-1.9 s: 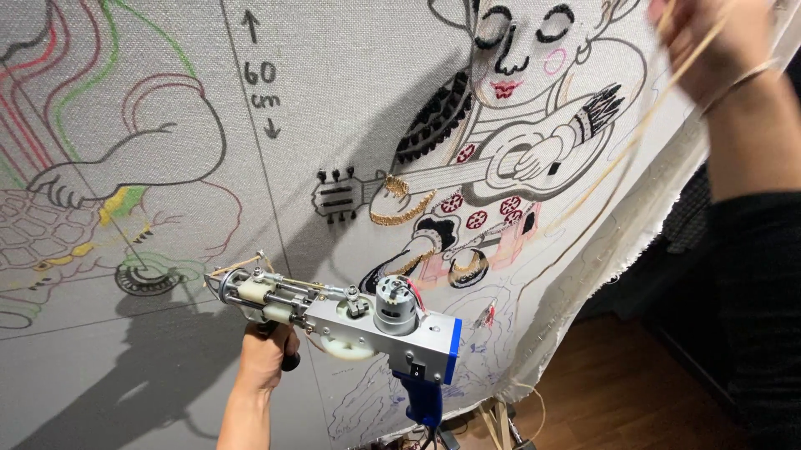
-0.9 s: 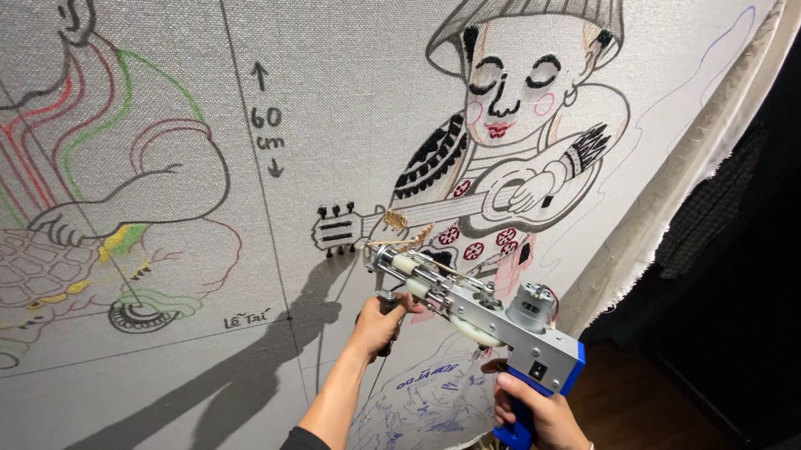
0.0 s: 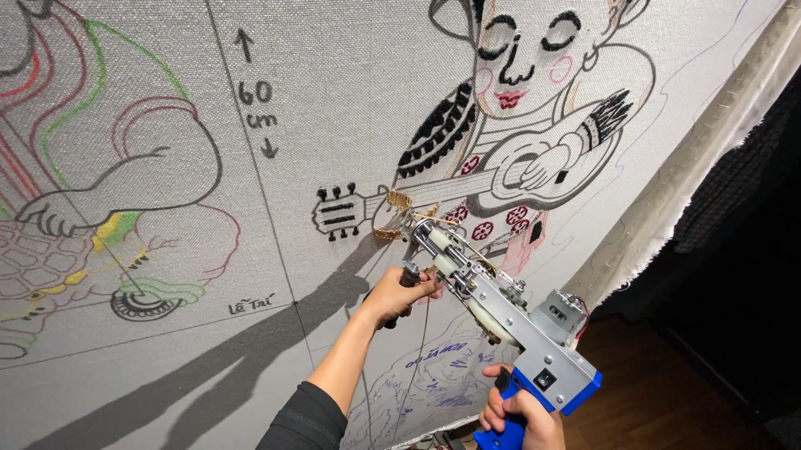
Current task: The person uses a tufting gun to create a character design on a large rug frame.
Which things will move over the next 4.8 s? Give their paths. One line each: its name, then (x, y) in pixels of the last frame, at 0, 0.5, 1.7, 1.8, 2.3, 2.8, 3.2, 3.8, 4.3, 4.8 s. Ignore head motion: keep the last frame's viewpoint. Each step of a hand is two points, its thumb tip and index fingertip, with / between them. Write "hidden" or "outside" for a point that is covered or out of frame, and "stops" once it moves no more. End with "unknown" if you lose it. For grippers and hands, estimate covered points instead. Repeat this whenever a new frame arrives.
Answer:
silver and blue tufting gun: (511, 320) (505, 319) (469, 302) (471, 300) (464, 300) (462, 296) (460, 295) (463, 300) (480, 303) (535, 326)
tan yarn strand: (441, 222) (439, 222) (435, 213) (434, 212) (427, 208) (425, 201) (423, 194) (422, 193) (426, 197) (459, 210)
left hand: (434, 283)/(432, 290) (433, 283)/(433, 287) (415, 258)/(412, 263) (415, 259)/(412, 264) (416, 255)/(415, 261) (418, 250)/(412, 257) (415, 249)/(413, 257) (417, 248)/(410, 257) (428, 260)/(421, 262) (462, 279)/(457, 282)
right hand: (511, 401)/(490, 371) (506, 396)/(486, 368) (448, 366)/(444, 352) (448, 364)/(444, 348) (446, 361)/(445, 348) (449, 354)/(446, 343) (450, 354)/(448, 342) (456, 357)/(453, 344) (481, 363)/(476, 336) (534, 395)/(509, 359)

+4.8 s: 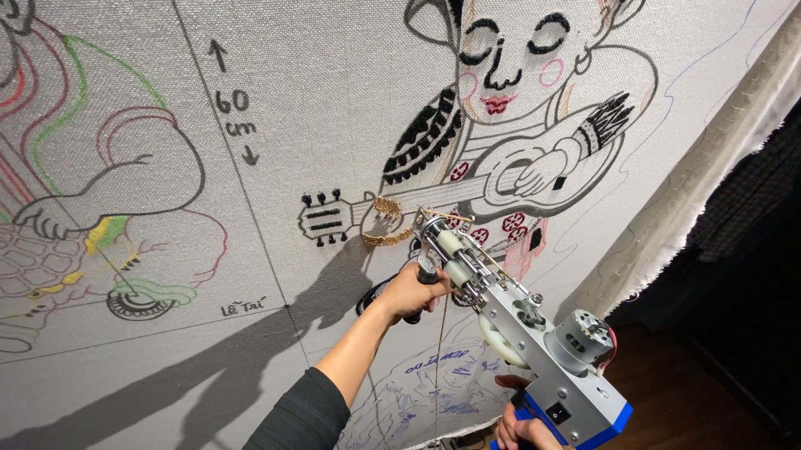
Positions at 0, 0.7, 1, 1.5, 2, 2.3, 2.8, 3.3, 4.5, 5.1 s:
silver and blue tufting gun: (526, 340) (502, 341) (499, 342) (497, 341) (491, 337) (486, 331) (463, 317) (454, 310) (455, 307) (462, 309)
tan yarn strand: (451, 217) (432, 232) (431, 234) (435, 236) (428, 233) (428, 231) (418, 221) (413, 216) (415, 205) (419, 203)
left hand: (451, 288)/(446, 291) (435, 300)/(438, 299) (434, 304)/(435, 303) (424, 297)/(425, 302) (418, 293)/(419, 300) (415, 289)/(415, 298) (406, 279)/(406, 283) (401, 273)/(402, 275) (409, 260)/(407, 265) (410, 263)/(413, 264)
right hand: (521, 412)/(499, 373) (501, 423)/(483, 384) (500, 423)/(482, 385) (499, 421)/(477, 382) (489, 420)/(469, 386) (481, 415)/(462, 380) (444, 391)/(433, 362) (430, 382)/(428, 363) (434, 372)/(432, 354) (443, 377)/(438, 349)

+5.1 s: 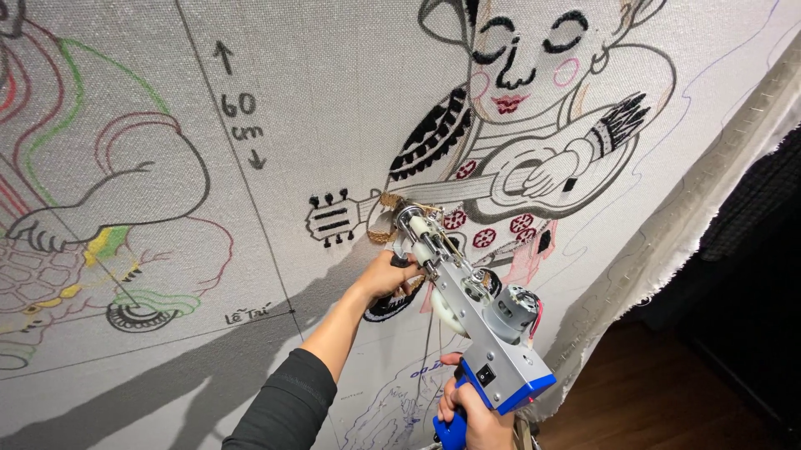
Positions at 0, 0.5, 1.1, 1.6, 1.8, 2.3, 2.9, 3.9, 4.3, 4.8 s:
silver and blue tufting gun: (473, 318) (529, 348) (511, 346) (507, 344) (499, 338) (473, 318) (476, 312) (476, 308) (488, 312) (553, 340)
tan yarn strand: (428, 209) (450, 228) (443, 239) (438, 240) (433, 233) (424, 220) (432, 219) (430, 210) (431, 208) (466, 223)
left hand: (418, 269)/(421, 270) (454, 294)/(454, 293) (447, 308)/(449, 304) (444, 309)/(443, 307) (439, 302)/(437, 302) (420, 281)/(409, 274) (424, 275)/(416, 272) (427, 267)/(419, 266) (434, 270)/(430, 269) (471, 289)/(467, 290)
right hand: (457, 391)/(450, 360) (534, 430)/(504, 381) (516, 435)/(489, 391) (513, 428)/(486, 391) (502, 422)/(477, 381) (463, 396)/(451, 371) (462, 388)/(454, 367) (463, 385)/(455, 364) (478, 390)/(464, 355) (569, 422)/(537, 377)

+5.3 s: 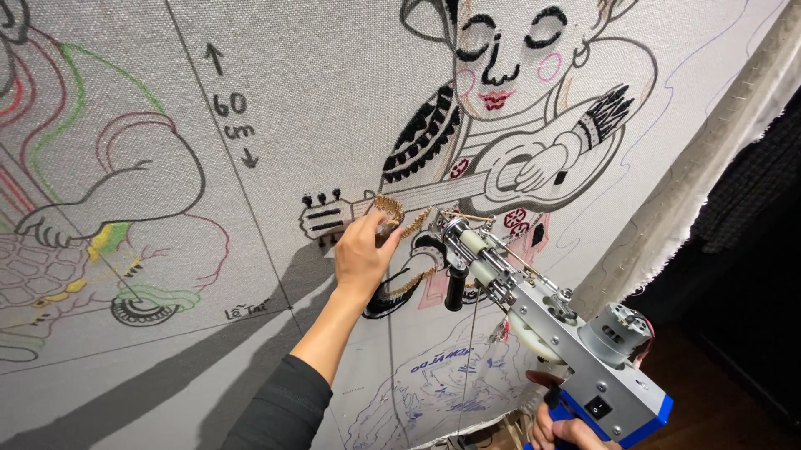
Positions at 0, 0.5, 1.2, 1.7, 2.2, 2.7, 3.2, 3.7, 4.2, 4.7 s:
silver and blue tufting gun: (551, 335) (551, 337) (535, 342) (520, 340) (512, 335) (509, 334) (500, 326) (472, 306) stops
tan yarn strand: (468, 216) (471, 220) (462, 236) (441, 234) (435, 233) (434, 234) (429, 229) (419, 215) (417, 207) (418, 204)
left hand: (402, 231)/(384, 217) (396, 236)/(394, 229) (399, 213)/(388, 217) (422, 280)/(413, 264) (445, 301)/(437, 295) (444, 302)/(432, 298) (439, 297)/(431, 298) (424, 272)/(415, 283) (425, 267)/(415, 275) (423, 267)/(415, 274)
right hand: (575, 401)/(531, 368) (559, 428)/(533, 380) (547, 432)/(520, 385) (532, 428)/(506, 388) (521, 423)/(493, 382) (518, 422)/(489, 380) (502, 409)/(479, 372) (459, 381)/(449, 361) (460, 378)/(453, 352) (455, 377)/(449, 351)

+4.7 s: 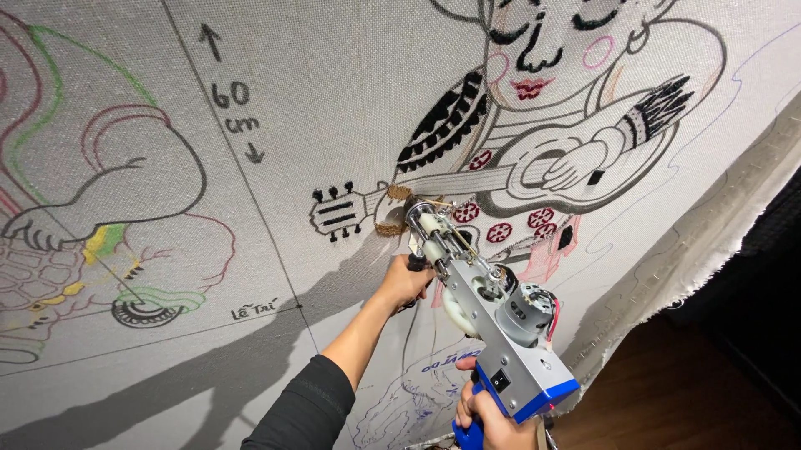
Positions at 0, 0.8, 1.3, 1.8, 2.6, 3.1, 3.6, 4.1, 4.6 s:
silver and blue tufting gun: (489, 315) (490, 313) (535, 347) (529, 349) (505, 332) (483, 315) stops
tan yarn strand: (436, 204) (431, 199) (451, 223) (450, 234) (441, 227) (432, 213) (431, 207) (431, 203) (430, 200)
left hand: (437, 271)/(429, 277) (439, 269)/(433, 273) (459, 290)/(454, 290) (458, 307)/(453, 309) (440, 294)/(440, 296) (434, 274)/(426, 280) (431, 272)/(426, 278) stops
right hand: (472, 399)/(465, 369) (474, 399)/(470, 371) (542, 442)/(521, 391) (535, 448)/(508, 398) (502, 424)/(479, 382) (469, 398)/(461, 375) (470, 394)/(463, 368) (472, 392)/(467, 366) (475, 389)/(471, 366)

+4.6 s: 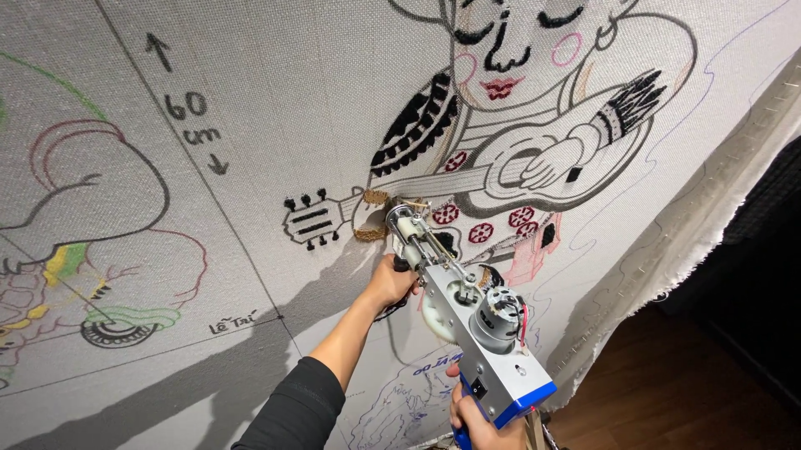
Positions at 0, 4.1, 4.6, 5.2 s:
silver and blue tufting gun: (468, 320) hidden (553, 359) (538, 348)
tan yarn strand: (413, 204) hidden (463, 239) (448, 234)
left hand: (417, 273)/(416, 277) (395, 248)/(387, 252) (456, 307)/(444, 279) (462, 304)/(455, 300)

